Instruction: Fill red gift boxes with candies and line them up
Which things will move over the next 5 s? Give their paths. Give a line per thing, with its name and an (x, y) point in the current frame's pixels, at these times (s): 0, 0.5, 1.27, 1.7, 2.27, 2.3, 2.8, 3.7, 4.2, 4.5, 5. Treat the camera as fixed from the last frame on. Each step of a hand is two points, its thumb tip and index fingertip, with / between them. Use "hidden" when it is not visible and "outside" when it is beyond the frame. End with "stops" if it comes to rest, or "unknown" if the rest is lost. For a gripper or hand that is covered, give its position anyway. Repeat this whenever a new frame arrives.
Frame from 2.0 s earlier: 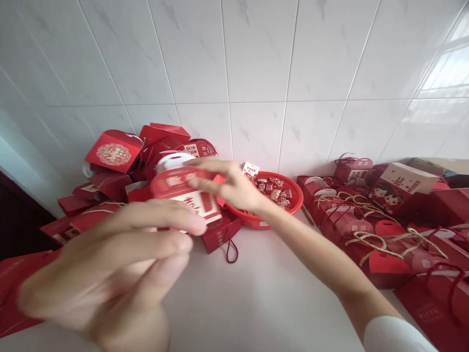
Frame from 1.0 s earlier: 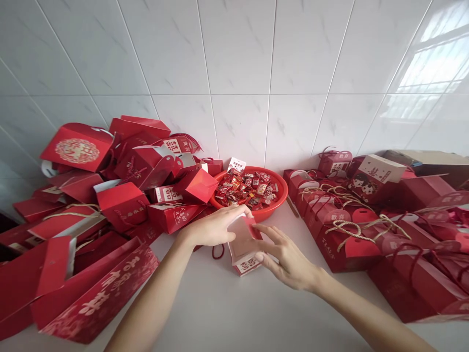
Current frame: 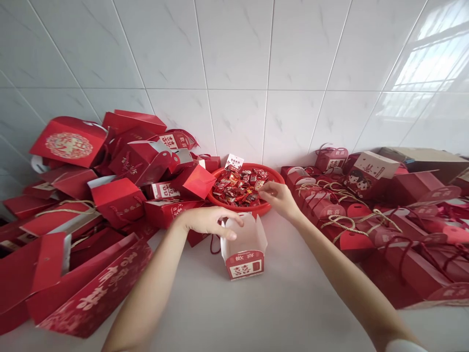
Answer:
handful of candies with orange-red packet: hidden hidden hidden hidden hidden hidden (240, 180) (241, 178) (238, 179) (244, 176) (250, 182)
left hand: (237, 239)/(244, 228) (241, 212)/(244, 207) (245, 210)/(247, 198) (239, 209)/(248, 195) (241, 203)/(246, 196) (241, 201)/(246, 195) (242, 182)/(242, 183) (249, 176)/(246, 176) (244, 176)/(242, 175) (248, 174)/(247, 173) (252, 177)/(250, 175)
right hand: (260, 194)/(257, 196) (250, 208)/(239, 197) (257, 175)/(258, 176) (259, 178)/(261, 173) (260, 178)/(262, 173) (260, 178)/(262, 173) (262, 179)/(262, 173) (260, 181)/(261, 178) (261, 183)/(263, 178) (252, 184)/(253, 179) (252, 185)/(255, 184)

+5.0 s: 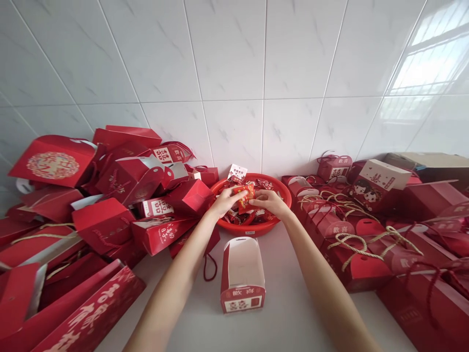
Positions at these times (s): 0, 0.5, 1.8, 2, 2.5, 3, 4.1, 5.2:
handful of candies with orange-red packet: (247, 197) (268, 183) (268, 182) (271, 181) (271, 180) (273, 180) (278, 180) (277, 180)
left hand: (249, 191)/(248, 189) (240, 197)/(242, 190) (245, 201)/(248, 197) (244, 214)/(252, 207) (246, 197)/(250, 198) (243, 192)/(248, 187) (253, 199)/(261, 195) unknown
right hand: (249, 201)/(253, 199) (266, 186)/(268, 186) (263, 183)/(267, 182) (265, 183)/(270, 182) (266, 182)/(271, 182) (268, 182)/(273, 181) stops

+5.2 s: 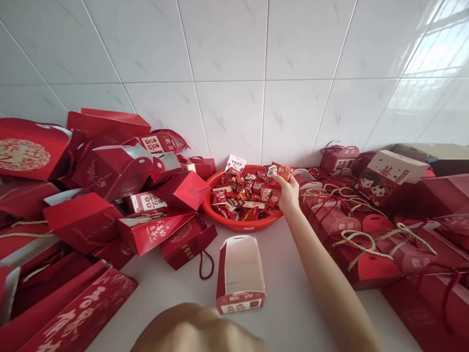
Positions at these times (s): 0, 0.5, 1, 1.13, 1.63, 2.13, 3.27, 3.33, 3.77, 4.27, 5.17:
handful of candies with orange-red packet: (278, 172) (278, 171) (282, 172) (284, 172) (282, 170) (282, 171) (260, 176) (262, 176) (267, 181) (235, 221) (239, 239)
small red wrapped candy: hidden hidden hidden hidden hidden hidden (246, 204) (247, 204) (238, 248) (240, 257) (243, 274)
right hand: (272, 173)/(277, 172) (271, 174)/(277, 173) (276, 172)/(281, 172) (276, 172)/(283, 172) (274, 172)/(281, 173) (275, 172)/(281, 173) (260, 186)/(258, 176) (261, 187)/(260, 176) (266, 200)/(267, 180) (239, 245)/(230, 222) (240, 244)/(237, 238)

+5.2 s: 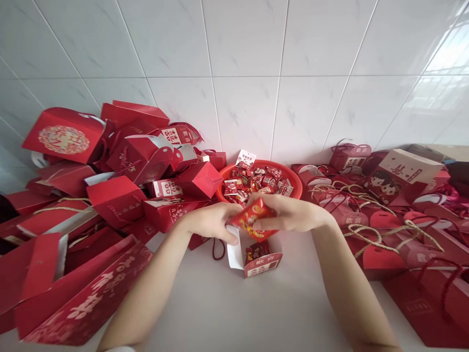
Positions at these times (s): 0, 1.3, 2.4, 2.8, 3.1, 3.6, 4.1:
red gift box with white label: (256, 251) (257, 252) (272, 259) (278, 257) (280, 257) (361, 146) (331, 152)
handful of candies with orange-red packet: (254, 221) (255, 251) hidden hidden hidden hidden hidden
left hand: (237, 243)/(252, 228) (241, 242)/(255, 220) (276, 252)/(275, 235) (286, 249)/(285, 233) (281, 240)/(282, 234) (282, 254)/(279, 262) (283, 269)/(285, 276)
right hand: (255, 226)/(251, 221) (267, 237)/(263, 232) (276, 261)/(272, 233) (275, 262)/(277, 238) (279, 261)/(277, 237) (352, 141)/(355, 129) (325, 147)/(329, 142)

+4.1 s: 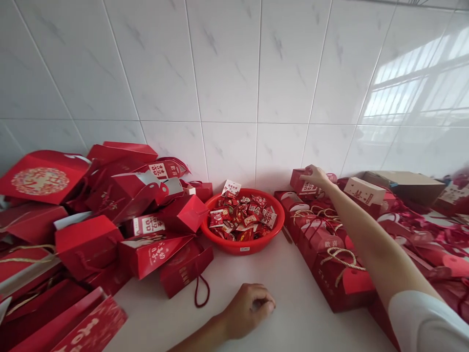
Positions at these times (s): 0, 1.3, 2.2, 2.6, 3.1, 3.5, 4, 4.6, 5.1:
red gift box with round gold emblem and cord: (184, 214) (184, 214) (205, 210) (248, 237) (228, 284) (237, 282) (240, 305) (243, 310) (241, 302)
left hand: (274, 308)/(277, 318) (275, 312)/(280, 316) (281, 348)/outside (218, 232)/(221, 223) (215, 252)/(234, 242) (236, 258)/(247, 250) (244, 267)/(245, 265) (236, 297)/(244, 257) (215, 322)/(237, 253)
right hand: (301, 177)/(304, 172) (267, 171)/(267, 161) (215, 214)/(223, 191) (267, 247)/(250, 234) (262, 284)/(248, 249) (253, 265)/(265, 259) (247, 280)/(253, 276) (265, 340)/(244, 276) (265, 328)/(258, 270)

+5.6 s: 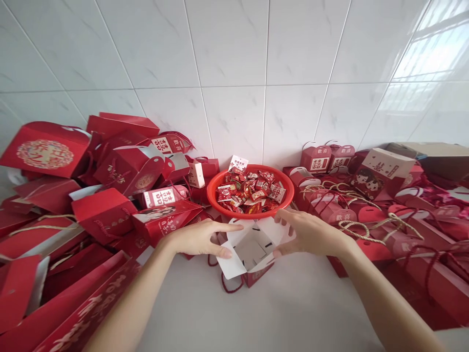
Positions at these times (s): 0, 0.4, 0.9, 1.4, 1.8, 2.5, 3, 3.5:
handful of red and gold candies: hidden hidden (263, 184) (264, 183) (261, 181) (266, 178) (267, 177) (285, 170)
left hand: (232, 257)/(242, 227) (233, 227)/(239, 214) (243, 195)/(250, 189) (250, 193)/(243, 193) (260, 176)/(251, 184) (265, 182)/(262, 186) (265, 185)/(259, 191) (262, 207)/(261, 197)
right hand: (273, 253)/(277, 228) (272, 197)/(275, 197) (267, 181)/(269, 179) (266, 183)/(267, 182) (258, 181)/(261, 184) (265, 176)/(263, 177) (265, 177)/(263, 177) (278, 170)/(279, 170)

